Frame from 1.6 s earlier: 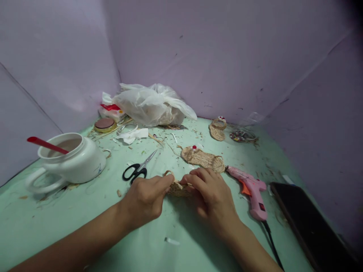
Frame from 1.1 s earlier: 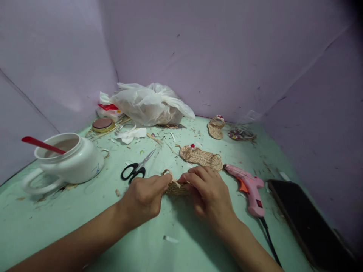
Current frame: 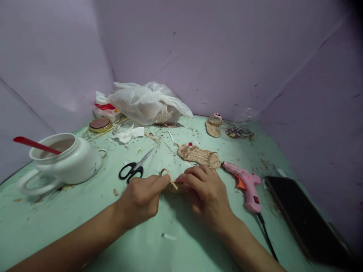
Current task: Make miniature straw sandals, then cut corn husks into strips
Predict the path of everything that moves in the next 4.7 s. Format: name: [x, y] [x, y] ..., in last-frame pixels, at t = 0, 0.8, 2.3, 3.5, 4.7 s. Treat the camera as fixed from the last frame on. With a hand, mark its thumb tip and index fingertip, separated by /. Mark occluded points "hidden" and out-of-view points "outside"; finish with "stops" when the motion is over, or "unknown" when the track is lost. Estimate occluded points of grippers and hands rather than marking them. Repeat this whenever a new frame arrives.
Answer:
woven straw sandal with red bead: [176, 186] [185, 193] [192, 188] [184, 184] [174, 182]
left hand: [159, 187]/[170, 184] [152, 207]/[156, 207] [180, 194]/[184, 185] [179, 197]/[178, 196] [165, 175]/[164, 176]
right hand: [191, 187]/[178, 183] [224, 218]/[217, 218] [199, 203]/[195, 191] [185, 199]/[182, 198] [201, 190]/[186, 179]

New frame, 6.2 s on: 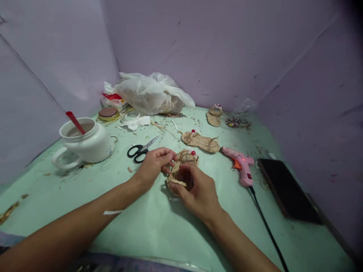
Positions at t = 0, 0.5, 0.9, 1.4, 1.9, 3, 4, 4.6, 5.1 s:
left hand: [175, 155]/[176, 158] [170, 179]/[175, 175] [170, 179]/[171, 183] [165, 186]/[163, 187] [165, 188]/[163, 189] [178, 185]/[184, 186] [159, 166]/[162, 164] [186, 183]/[180, 183] [177, 179]/[171, 182]
right hand: [172, 183]/[178, 168] [180, 171]/[177, 172] [182, 172]/[178, 172] [172, 179]/[172, 179] [170, 184]/[170, 177] [186, 194]/[184, 189] [214, 176]/[210, 172] [199, 178]/[196, 180] [205, 174]/[199, 172]

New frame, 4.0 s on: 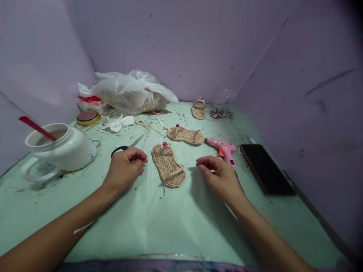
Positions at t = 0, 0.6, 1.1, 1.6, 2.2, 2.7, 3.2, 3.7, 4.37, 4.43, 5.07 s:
woven straw sandal with red bead: [168, 166] [170, 167] [168, 170] [170, 164] [173, 156] [170, 155] [168, 152] [188, 156] [202, 151] stops
left hand: [144, 165]/[147, 162] [171, 177]/[166, 179] [162, 175]/[157, 179] unknown
right hand: [198, 167]/[194, 164] [184, 171]/[182, 173] [189, 166]/[184, 165] [176, 161]/[177, 156] [181, 156]/[188, 147] [181, 157]/[185, 150] [187, 151]/[184, 153] [185, 155]/[179, 152] [199, 152]/[200, 135] [199, 153]/[198, 136] [197, 156]/[194, 141]

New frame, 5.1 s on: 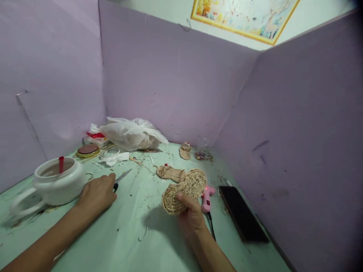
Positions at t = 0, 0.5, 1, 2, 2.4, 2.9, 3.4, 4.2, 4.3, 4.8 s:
woven straw sandal with red bead: [184, 190] [186, 190] [184, 189] [180, 195] [179, 197] [179, 199] [179, 196] [182, 197] [182, 196] [176, 194]
black-handled scissors: [116, 182] [125, 178] [141, 198] [152, 207] [150, 210] [150, 211] [148, 212] [149, 213] [148, 213] [122, 184]
left hand: [106, 191]/[112, 188] [126, 182]/[124, 174] [146, 205]/[144, 193] [142, 222]/[152, 199] [141, 227]/[153, 204] [140, 229]/[153, 203] [137, 229]/[151, 208] [135, 229]/[149, 217] [135, 228]/[150, 218] [121, 188]/[118, 191]
right hand: [179, 194]/[178, 181] [177, 193]/[178, 183] [175, 194]/[176, 184] [167, 201]/[169, 185] [166, 201]/[171, 183] [165, 206]/[165, 193] [164, 204]/[167, 193] [167, 204]/[169, 193] [166, 205]/[169, 193] [167, 198]/[170, 189]

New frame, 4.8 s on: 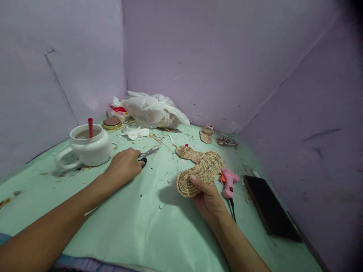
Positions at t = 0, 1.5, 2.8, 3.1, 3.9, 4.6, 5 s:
woven straw sandal with red bead: [200, 174] [197, 175] [174, 194] [173, 193] [172, 193] [179, 183] [176, 180]
left hand: [141, 160]/[138, 162] [172, 178]/[174, 174] [168, 185]/[172, 187] [162, 186]/[171, 187] [167, 184]/[170, 188] [173, 178]/[174, 180] [168, 173]/[173, 175]
right hand: [191, 176]/[193, 168] [188, 180]/[184, 172] [180, 185]/[178, 187] [182, 188]/[176, 185] [181, 185]/[176, 185] [195, 173]/[196, 174] [189, 176]/[189, 166]

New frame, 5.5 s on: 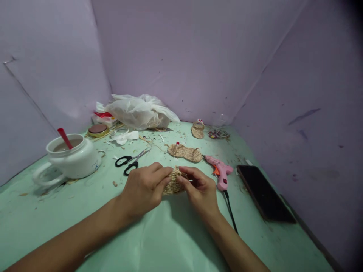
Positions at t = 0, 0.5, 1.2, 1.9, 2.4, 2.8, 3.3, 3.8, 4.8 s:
woven straw sandal with red bead: [171, 183] [172, 188] [173, 194] [155, 183] [148, 182] [147, 180] [147, 183] stops
pink hot glue gun: [221, 169] [221, 169] [221, 169] [217, 170] [221, 172] [240, 157] [203, 176] stops
left hand: [167, 177]/[173, 173] [168, 178]/[171, 180] [170, 181]/[171, 185] [157, 168]/[158, 170] [153, 164]/[153, 167] [150, 165]/[154, 168] [150, 166]/[156, 169] stops
right hand: [179, 177]/[177, 169] [178, 179]/[177, 174] [179, 179]/[180, 183] [211, 164]/[214, 167] [217, 173]/[223, 178] [222, 170]/[225, 165] [201, 191]/[191, 186] [197, 193]/[189, 190] [198, 192]/[194, 196]

